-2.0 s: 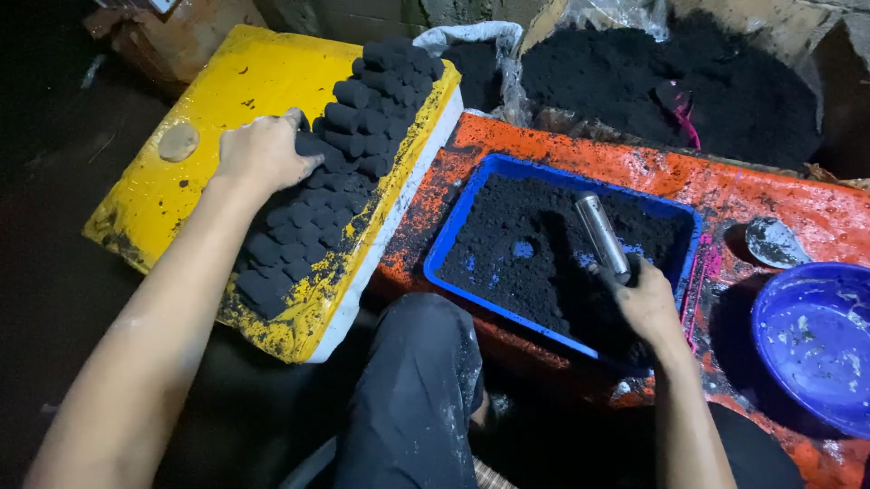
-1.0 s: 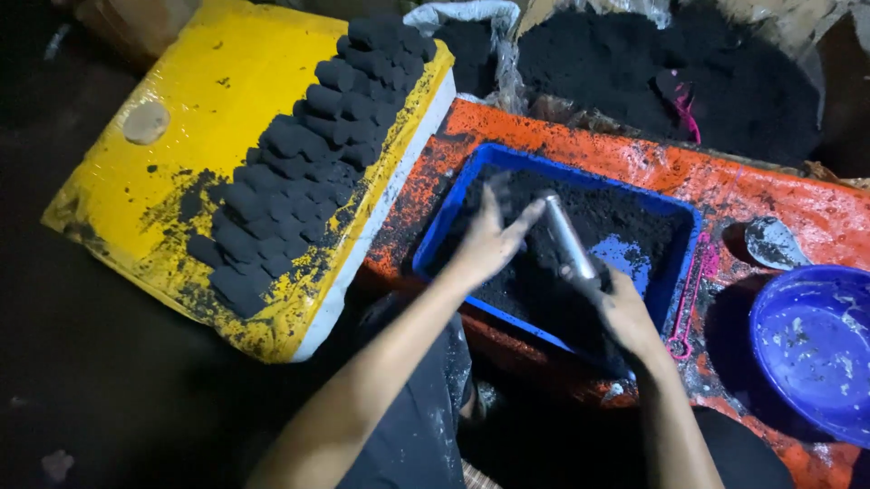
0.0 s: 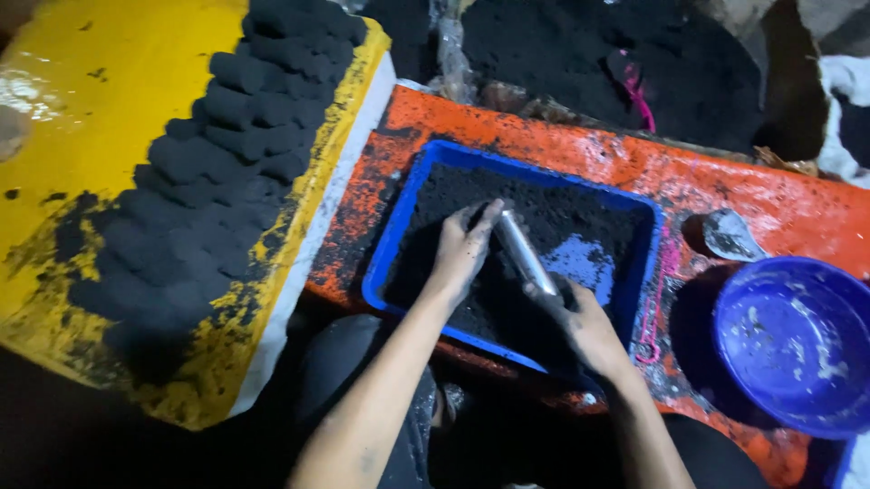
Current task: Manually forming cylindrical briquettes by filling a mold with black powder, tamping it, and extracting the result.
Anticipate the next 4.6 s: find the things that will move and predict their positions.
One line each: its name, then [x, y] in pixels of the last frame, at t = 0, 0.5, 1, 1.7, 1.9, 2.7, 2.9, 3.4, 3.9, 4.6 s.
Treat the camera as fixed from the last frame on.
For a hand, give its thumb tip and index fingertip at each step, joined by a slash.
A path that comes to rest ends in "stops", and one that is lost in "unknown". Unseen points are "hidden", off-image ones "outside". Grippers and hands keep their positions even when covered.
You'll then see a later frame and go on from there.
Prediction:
black tamping rod: [556, 302] [568, 304] [567, 303] [569, 315] [567, 316] [563, 313] [567, 313] [574, 316] [593, 280] [581, 298]
left hand: [509, 199]/[504, 204] [523, 202]/[516, 206] [513, 189]/[483, 196] [533, 218]/[526, 216] [530, 217]/[520, 215] [507, 206]/[508, 214] [509, 202]/[507, 204] [504, 199]/[499, 213] [507, 271]/[530, 226] [481, 252]/[499, 239]
right hand: [522, 290]/[525, 295] [533, 289]/[536, 300] [534, 289]/[529, 311] [535, 286]/[528, 312] [534, 291]/[526, 309] [555, 310]/[538, 307] [561, 307]/[543, 308] [558, 305]/[547, 317] [608, 316]/[598, 270] [580, 319]/[583, 315]

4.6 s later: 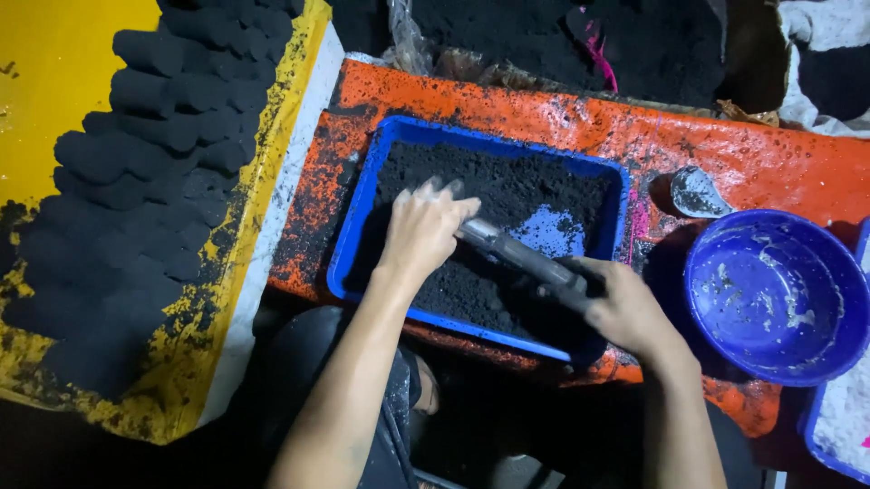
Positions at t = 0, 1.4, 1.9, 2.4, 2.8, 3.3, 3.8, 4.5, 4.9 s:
shiny metal tube mold: [489, 239] [464, 175] [422, 146] [408, 141] [418, 145] [429, 161] [514, 218] [507, 219] [485, 216]
black tamping rod: [551, 273] [597, 223] [560, 211] stops
left hand: [450, 233]/[467, 218] [476, 200]/[446, 147] [458, 152]/[440, 166] [443, 144]/[430, 157] [452, 150]/[432, 164] [454, 181]/[437, 157] [514, 240]/[505, 201] [498, 247]/[507, 219] [494, 239]/[492, 212]
right hand: [552, 294]/[555, 290] [597, 249]/[609, 214] [466, 247]/[480, 200] [446, 239]/[455, 201] [442, 293]/[452, 222] [475, 210]/[483, 206] [588, 130]/[568, 184] [578, 149]/[536, 159] [526, 240]/[532, 208]

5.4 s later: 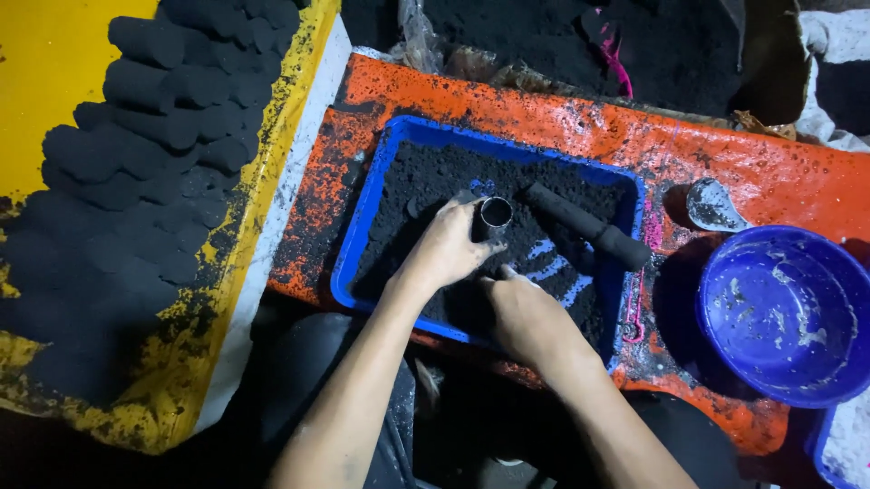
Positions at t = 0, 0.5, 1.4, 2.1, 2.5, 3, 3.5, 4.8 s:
shiny metal tube mold: [492, 220] [496, 220] [494, 218] [502, 219] [497, 219] [497, 211] [493, 216] [510, 219]
right hand: [504, 315]/[484, 298] [545, 223]/[558, 190] [443, 324]/[440, 304] [554, 221]/[546, 212] [551, 210]/[543, 199] [470, 321]/[470, 278] [418, 317]/[422, 309] [624, 130]/[557, 129]

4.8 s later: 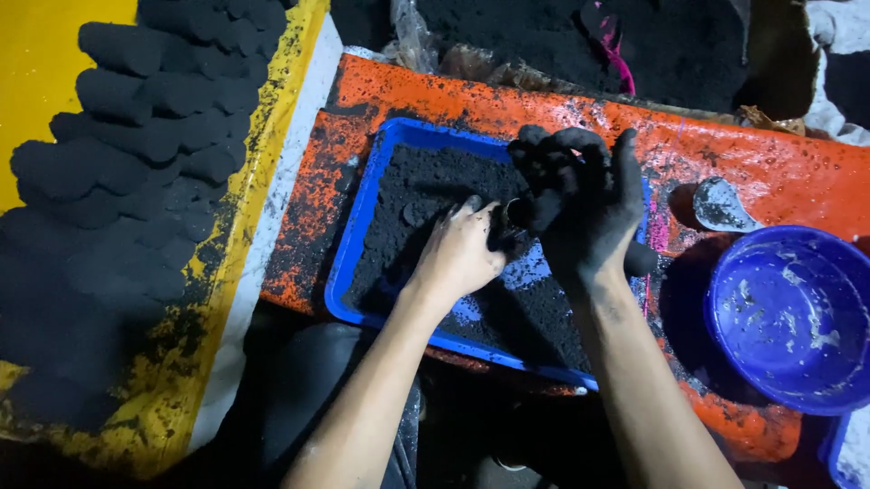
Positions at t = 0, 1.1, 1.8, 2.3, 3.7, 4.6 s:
left hand: [500, 253]/[500, 206] [509, 247]/[492, 231] [497, 250]/[487, 209] [480, 254]/[480, 222] [471, 253]/[467, 236] [480, 254]/[478, 225]
right hand: [635, 130]/[561, 130] [508, 350]/[528, 291] [562, 185]/[559, 175] [541, 195]/[548, 179] [536, 207]/[526, 185] [544, 225]/[546, 198]

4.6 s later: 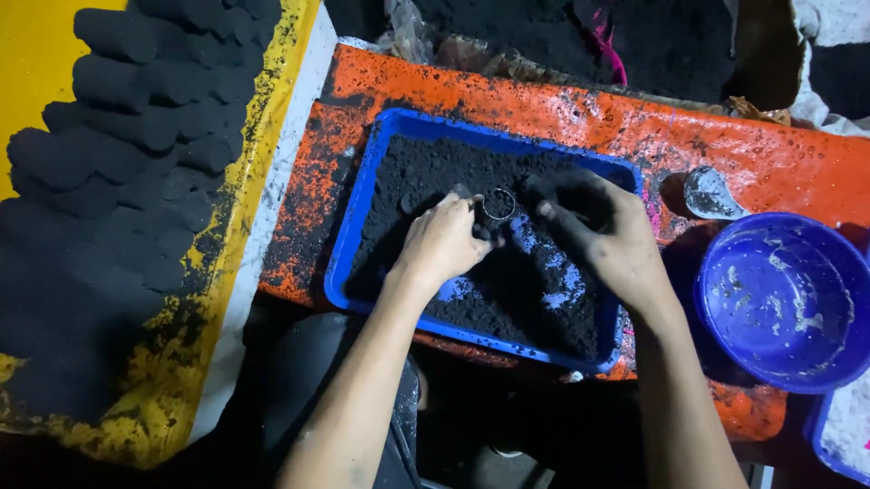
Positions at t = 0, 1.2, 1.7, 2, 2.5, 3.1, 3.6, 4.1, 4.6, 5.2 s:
shiny metal tube mold: [495, 212] [486, 217] [488, 225] [485, 219] [490, 223] [445, 245] [491, 207] hidden hidden hidden
black tamping rod: [564, 204] hidden [498, 197] [481, 203] [482, 204] [497, 205] [471, 178] [471, 169] [568, 146] [527, 160]
left hand: [477, 242]/[474, 214] [492, 240]/[488, 209] [488, 240]/[489, 229] [479, 238]/[481, 234] [493, 242]/[492, 226] [454, 288]/[457, 190] [528, 213]/[512, 198] [523, 230]/[514, 212] [585, 179]/[571, 140] [574, 160]/[557, 166]

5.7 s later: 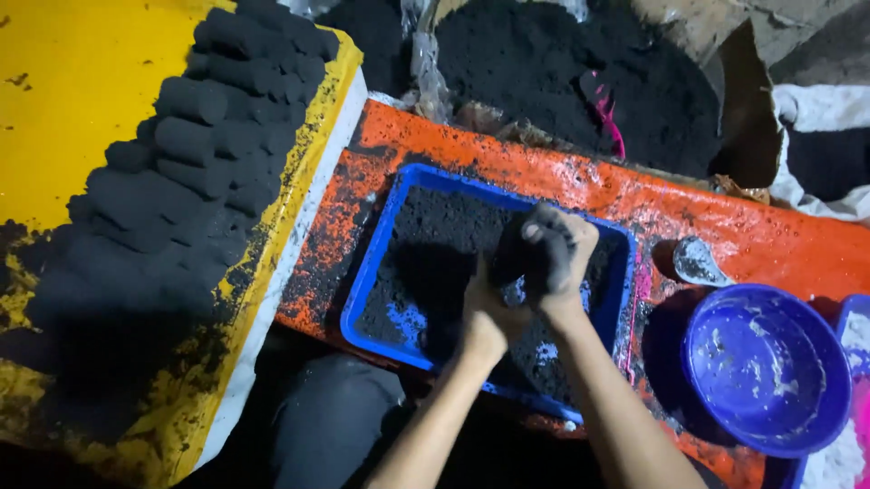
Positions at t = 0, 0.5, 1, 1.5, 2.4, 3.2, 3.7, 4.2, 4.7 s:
shiny metal tube mold: hidden [498, 263] [495, 272] [491, 285] [517, 312] [500, 315] [500, 312] [494, 307] [484, 304]
black tamping rod: [519, 247] [508, 228] [509, 234] [551, 252] [537, 409] [524, 406] [522, 401] [521, 395] [502, 377]
left hand: [529, 286]/[510, 250] [511, 272]/[505, 280] [514, 267]/[513, 266] [513, 312]/[472, 256] [498, 270]/[495, 250] [522, 286]/[498, 297] [524, 287]/[499, 299] [515, 280]/[493, 291] [508, 275]/[484, 294]
right hand: [525, 227]/[524, 238] [501, 214]/[497, 221] [519, 202]/[511, 223] [558, 238]/[599, 215] [552, 423]/[555, 431] [516, 422]/[518, 427] [520, 407]/[518, 434] [517, 393]/[521, 429] [495, 376]/[488, 394]

